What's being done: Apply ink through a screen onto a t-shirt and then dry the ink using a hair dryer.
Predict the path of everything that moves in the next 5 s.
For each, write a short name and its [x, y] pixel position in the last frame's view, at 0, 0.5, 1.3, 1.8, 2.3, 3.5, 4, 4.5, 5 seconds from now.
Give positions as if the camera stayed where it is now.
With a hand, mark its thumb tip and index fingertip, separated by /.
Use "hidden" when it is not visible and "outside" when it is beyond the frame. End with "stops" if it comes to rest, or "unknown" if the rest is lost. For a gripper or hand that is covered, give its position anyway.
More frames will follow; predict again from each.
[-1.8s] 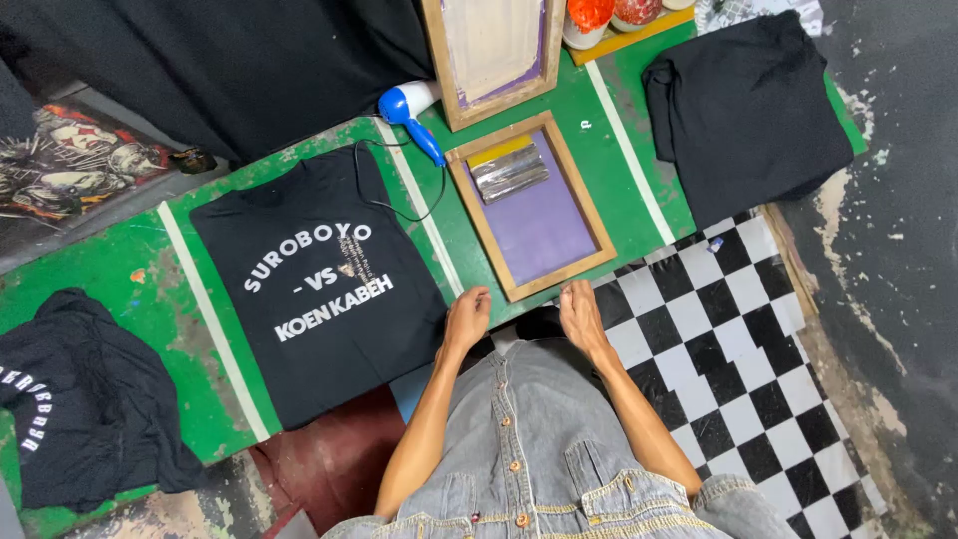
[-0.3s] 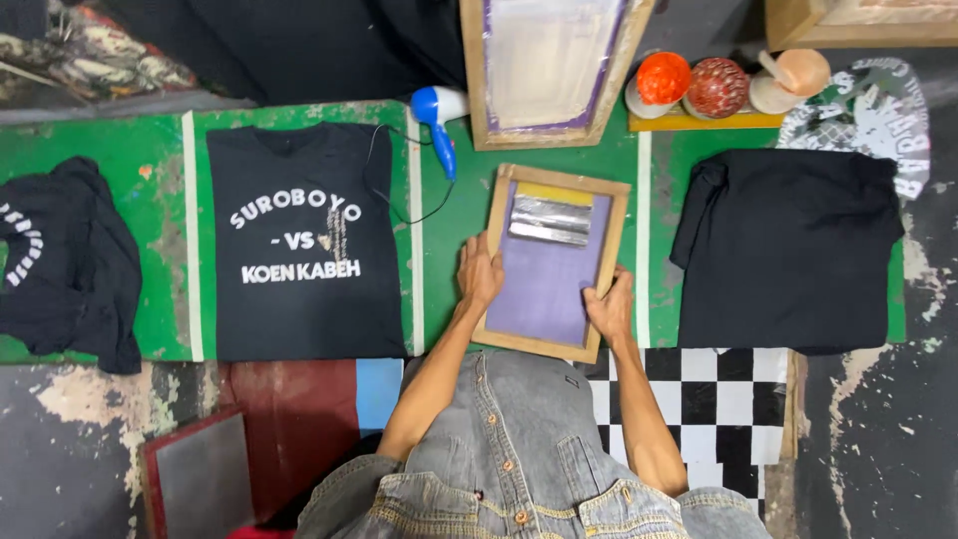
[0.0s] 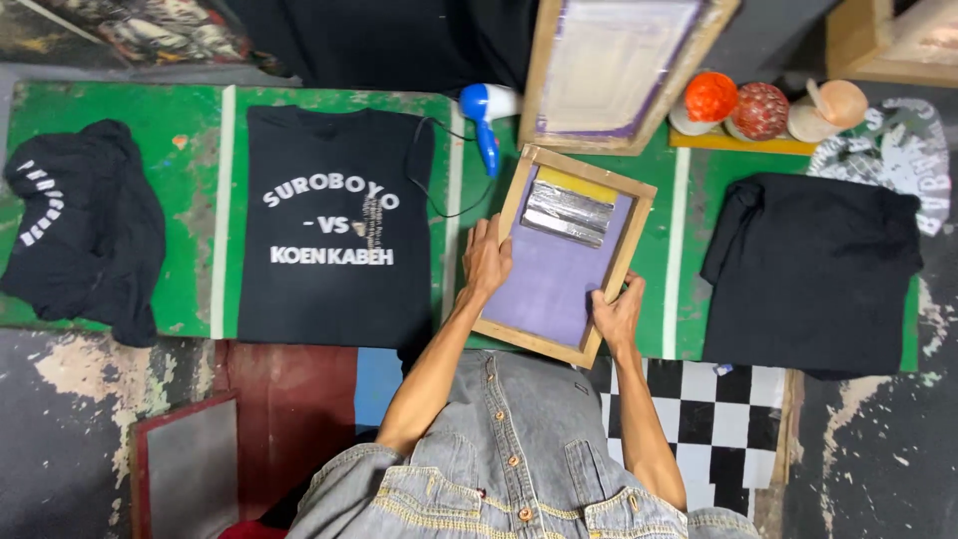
wooden printing screen with purple mesh: [563, 256] [385, 259] [322, 256] [319, 253] [319, 252] [322, 256] [323, 260] [318, 254] [319, 252]
squeegee with yellow blade: [570, 207] [392, 209] [334, 212] [334, 212] [344, 215] [329, 308] [339, 229] [335, 238] [350, 286]
left hand: [510, 241]/[500, 218] [347, 253]/[341, 239] [301, 253]/[291, 240] [307, 253]/[286, 215] [343, 240]/[353, 201] [330, 319]/[340, 295] [337, 246]/[352, 237] [340, 255]/[344, 227] [349, 303]/[360, 295]
right hand: [599, 296]/[623, 279] [437, 280]/[455, 254] [372, 267]/[392, 255] [375, 265]/[396, 251] stops

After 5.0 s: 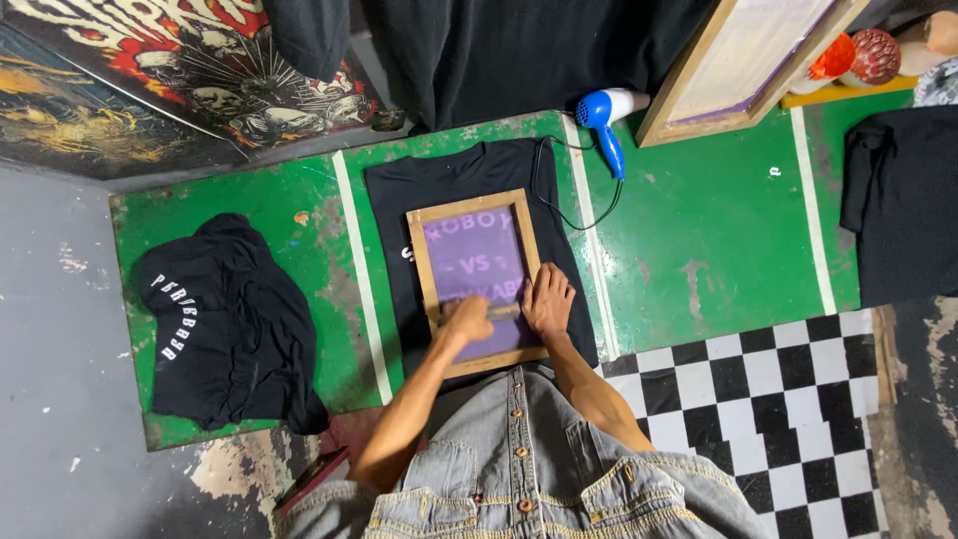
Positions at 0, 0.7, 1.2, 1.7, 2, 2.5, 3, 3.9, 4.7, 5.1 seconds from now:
squeegee with yellow blade: [481, 311] [470, 271] [484, 313] [465, 221] [467, 255] [482, 326] [461, 221] [475, 295] [457, 245] [451, 250]
left hand: [486, 328]/[488, 318] [481, 282]/[478, 259] [489, 334]/[490, 321] [472, 235]/[472, 212] [475, 273]/[473, 244] [487, 341]/[491, 318] [470, 233]/[471, 213] [484, 309]/[488, 299] [471, 287]/[462, 235] [482, 376]/[467, 357]
right hand: [526, 281]/[542, 262] [526, 280]/[541, 261] [527, 279]/[544, 261] [530, 277]/[531, 255] [528, 277]/[531, 253] [526, 278]/[529, 254] [526, 277]/[530, 253] [525, 280]/[528, 256] [523, 279]/[526, 255] [507, 338]/[516, 299]

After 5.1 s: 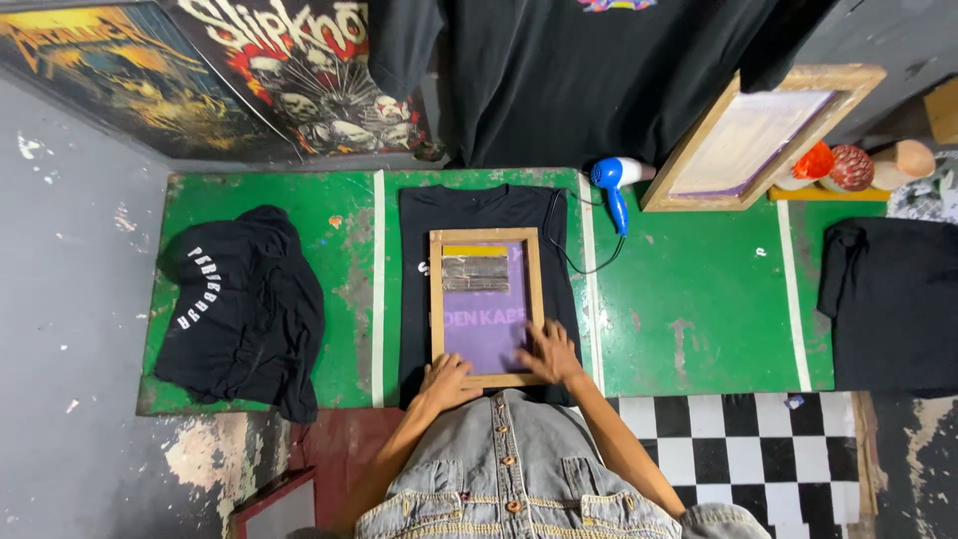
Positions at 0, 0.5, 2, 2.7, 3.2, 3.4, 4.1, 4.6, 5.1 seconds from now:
squeegee with yellow blade: [476, 268] [476, 268] [476, 268] [469, 256] [469, 258] [469, 252] [469, 343] [470, 264] [472, 306]
left hand: [482, 393]/[469, 374] [470, 377]/[465, 358] [469, 390]/[465, 371] [465, 280]/[477, 251] [479, 276]/[483, 247] [485, 271]/[485, 247] [473, 364]/[483, 341] [476, 281]/[479, 272] [480, 318]/[487, 295]
right hand: [513, 355]/[525, 322] [525, 387]/[527, 363] [527, 388]/[529, 370] [527, 306]/[532, 285] [521, 313]/[526, 290] [524, 314]/[526, 292] [523, 315]/[530, 291] [522, 311]/[525, 289] [524, 306]/[526, 284]

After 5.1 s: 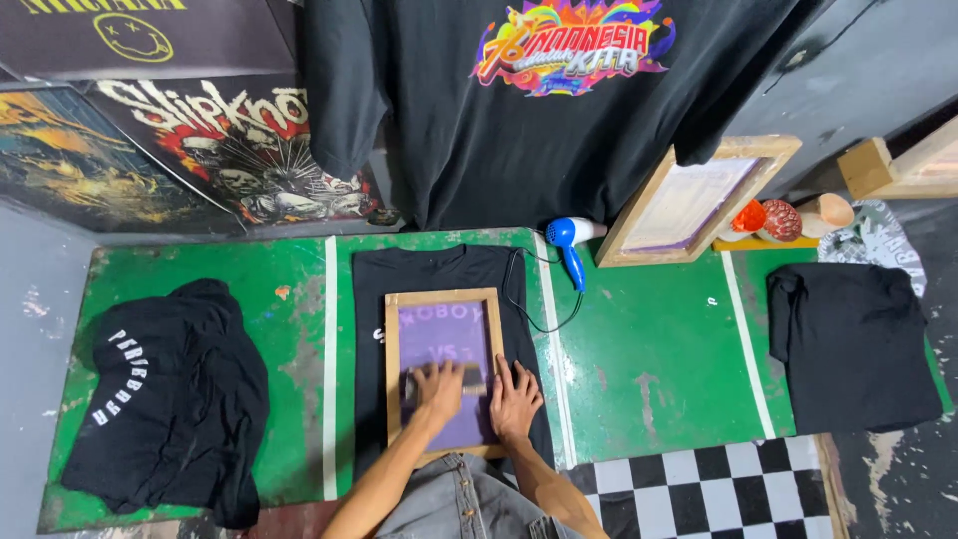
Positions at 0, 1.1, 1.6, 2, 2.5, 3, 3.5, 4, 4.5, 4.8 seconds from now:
squeegee with yellow blade: [445, 383] [437, 323] [445, 430] [443, 395] [443, 333] [445, 423] [446, 340] [443, 388] [446, 406] [446, 331]
left hand: [452, 392]/[459, 367] [445, 334]/[449, 310] [444, 442]/[452, 408] [446, 413]/[448, 400] [451, 343]/[454, 322] [447, 443]/[455, 418] [446, 352]/[451, 350] [452, 401]/[454, 376] [437, 419]/[448, 412] [445, 341]/[451, 338]

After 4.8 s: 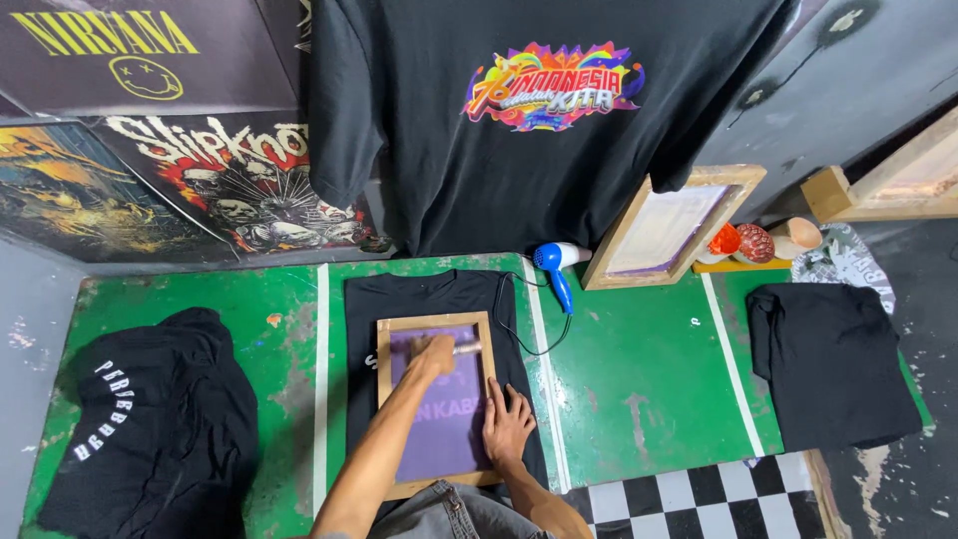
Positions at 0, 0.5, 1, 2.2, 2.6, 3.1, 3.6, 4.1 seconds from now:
left hand: [441, 360]/[448, 357] [434, 377]/[443, 342] [416, 485]/[419, 456] [429, 498]/[426, 476] [425, 496]/[423, 474] [431, 508]/[426, 489] [437, 497]/[432, 477] [429, 398]/[433, 369]
right hand: [488, 403]/[494, 379] [488, 409]/[494, 385] [489, 415]/[496, 386] [510, 495]/[501, 469] [504, 490]/[501, 460] [489, 482]/[504, 441] [501, 460]/[509, 430] [497, 402]/[499, 378]

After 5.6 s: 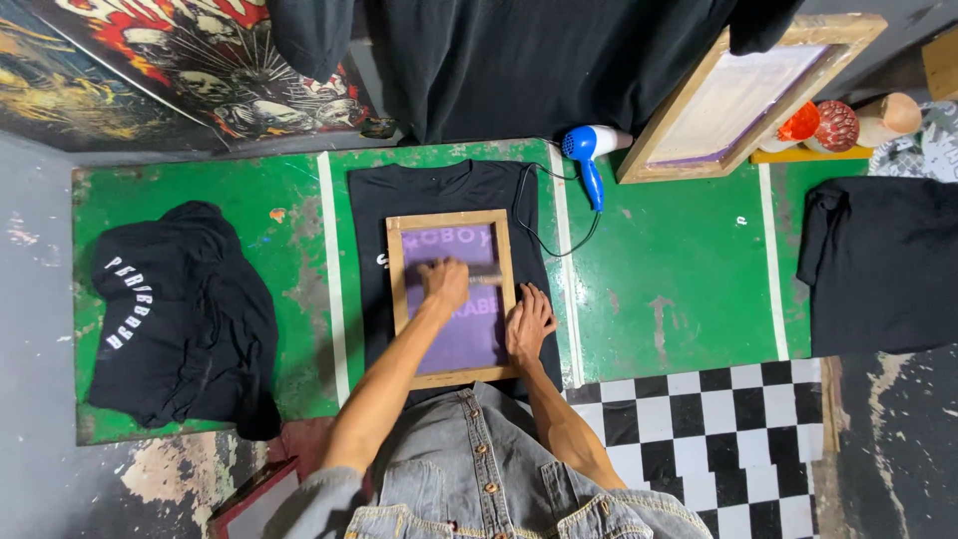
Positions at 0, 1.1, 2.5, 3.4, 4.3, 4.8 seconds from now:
squeegee with yellow blade: [461, 279] [463, 237] [463, 264] [460, 251] [459, 350] [457, 231]
left hand: [458, 284]/[457, 273] [457, 246]/[454, 225] [455, 284]/[458, 251] [451, 263]/[456, 243] [459, 354]/[465, 332] [456, 244]/[458, 225]

